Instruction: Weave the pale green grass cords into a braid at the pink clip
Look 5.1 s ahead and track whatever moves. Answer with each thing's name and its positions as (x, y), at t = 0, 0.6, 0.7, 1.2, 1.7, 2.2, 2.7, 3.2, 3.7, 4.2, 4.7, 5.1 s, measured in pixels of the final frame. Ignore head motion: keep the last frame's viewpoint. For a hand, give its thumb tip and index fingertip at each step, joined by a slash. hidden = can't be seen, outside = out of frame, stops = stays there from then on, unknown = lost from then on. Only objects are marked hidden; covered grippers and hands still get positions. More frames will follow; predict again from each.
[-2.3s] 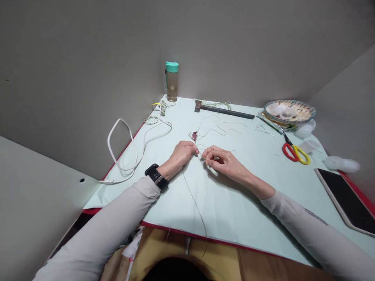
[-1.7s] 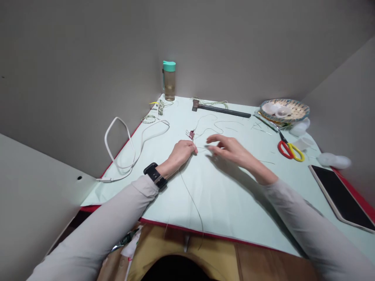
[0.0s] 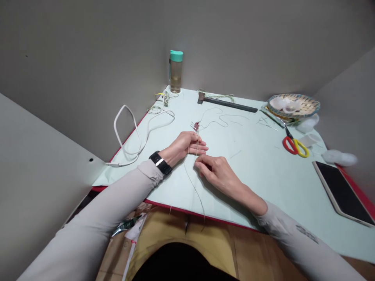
pale green grass cords: (197, 140) (194, 150) (193, 153) (196, 157) (197, 150) (193, 140) (193, 137) (193, 134) (194, 132) (192, 121) (200, 125) (231, 150)
left hand: (199, 140)/(202, 140) (202, 140)/(203, 137) (201, 139)/(203, 136) (203, 144)/(205, 138) (205, 134)/(205, 139) (202, 123)/(200, 126) (202, 125)/(199, 127) (200, 125)/(198, 131) (199, 124)/(197, 132) (190, 123)/(193, 123) (200, 125)/(192, 131) (230, 152)/(223, 163)
right hand: (198, 163)/(198, 170) (186, 179)/(189, 184) (190, 189)/(192, 197) (212, 248)/(210, 266) (195, 241)/(189, 251) (185, 238)/(180, 245) (236, 196)/(223, 195) (200, 124)/(194, 124) (199, 127)/(195, 125) (199, 126)/(198, 130) (205, 129)/(197, 118) (237, 142)/(217, 149)

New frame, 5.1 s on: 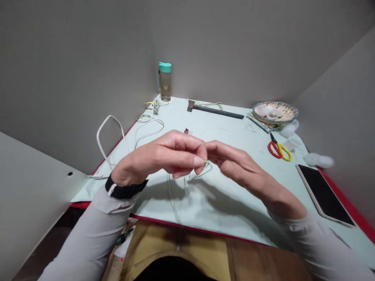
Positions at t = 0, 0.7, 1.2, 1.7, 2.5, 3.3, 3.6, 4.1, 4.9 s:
pale green grass cords: (206, 162) (241, 199) (230, 192) (219, 177) (212, 179) (216, 162) (218, 149) (204, 152) (192, 152)
left hand: (205, 165)/(198, 176) (231, 186)/(232, 199) (233, 184)/(226, 199) (220, 169)/(214, 184) (210, 171)/(203, 182) (187, 143)/(187, 144) (214, 106)/(216, 106) (207, 152)/(206, 152) (192, 149)/(192, 149)
right hand: (211, 155)/(197, 160) (247, 200)/(241, 219) (229, 191)/(229, 212) (217, 177)/(230, 196) (215, 183)/(214, 182) (222, 163)/(225, 168) (218, 152)/(224, 155) (204, 151)/(207, 154) (202, 147)/(200, 148)

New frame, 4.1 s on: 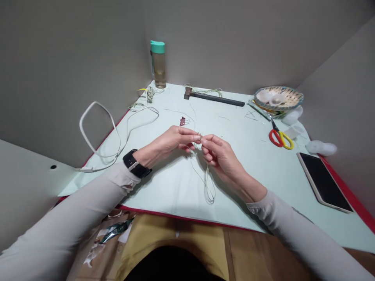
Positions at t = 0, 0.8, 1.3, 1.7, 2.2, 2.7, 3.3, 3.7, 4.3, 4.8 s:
pale green grass cords: (200, 140) (189, 142) (185, 136) (185, 134) (186, 133) (186, 133) (178, 128) stops
left hand: (204, 140)/(202, 141) (188, 138)/(188, 138) (183, 131)/(185, 133) (183, 130)/(185, 130) (185, 128)/(186, 130) (184, 130)/(185, 132) (176, 122)/(176, 122) (176, 123)/(176, 121) (176, 122)/(179, 119) (177, 122)/(180, 119)
right hand: (200, 140)/(204, 143) (199, 136)/(197, 137) (187, 123)/(182, 116) (184, 124)/(183, 122) (190, 126)/(190, 126) (195, 123)/(201, 131) (189, 107)/(185, 107) (183, 122)/(178, 115) (182, 124)/(180, 120) (181, 125)/(181, 123)

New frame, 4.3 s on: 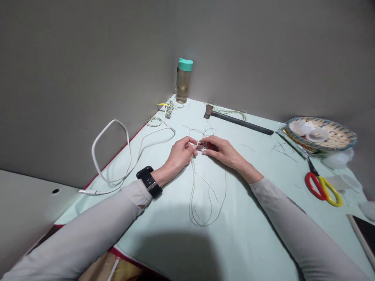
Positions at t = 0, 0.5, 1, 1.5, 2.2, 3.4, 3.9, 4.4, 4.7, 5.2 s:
pale green grass cords: (193, 154) (194, 154) (195, 154) (196, 155) (197, 159) (198, 165) (200, 164) (201, 163) (201, 163) (200, 159)
left hand: (195, 147)/(198, 145) (195, 147)/(200, 145) (192, 152)/(200, 146) (195, 150)/(200, 147) (200, 155)/(198, 157) (187, 231)/(178, 246) unknown
right hand: (201, 150)/(198, 144) (200, 151)/(199, 147) (200, 151)/(200, 148) (199, 152)/(199, 146) (201, 161)/(200, 159) outside unknown

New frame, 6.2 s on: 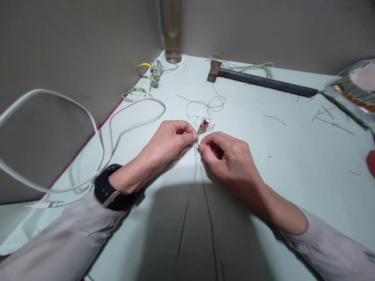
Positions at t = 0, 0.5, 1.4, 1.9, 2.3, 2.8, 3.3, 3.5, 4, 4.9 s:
pale green grass cords: (197, 144) (196, 143) (199, 145) (199, 145) (198, 143) (199, 143) (198, 143) (198, 145) (204, 172) hidden
left hand: (196, 139)/(197, 143) (193, 136)/(196, 140) (204, 141)/(199, 149) (201, 144)/(201, 151) (199, 149)/(200, 151) (201, 144)/(197, 155) (196, 145)/(194, 159) (197, 147)/(194, 158) (198, 151)/(201, 162) (203, 146)/(200, 148)
right hand: (203, 146)/(202, 151) (205, 146)/(203, 151) (201, 154)/(198, 162) (211, 145)/(203, 146) (207, 142)/(201, 140) (205, 145)/(203, 144) (199, 144)/(201, 137) (198, 144)/(201, 139) (208, 170)/(211, 179) unknown

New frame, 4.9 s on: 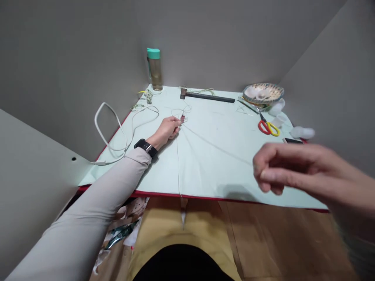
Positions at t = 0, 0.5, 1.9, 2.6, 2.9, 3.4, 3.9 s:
left hand: (183, 125)/(181, 124) (182, 125)/(183, 125) (180, 125)/(179, 129) (177, 126)/(178, 129) stops
right hand: (253, 172)/(266, 186) (202, 131)/(200, 135) (181, 121)/(180, 127) (181, 124)/(174, 125) (182, 125)/(175, 129) (181, 124)/(178, 128) (180, 124)/(180, 126)

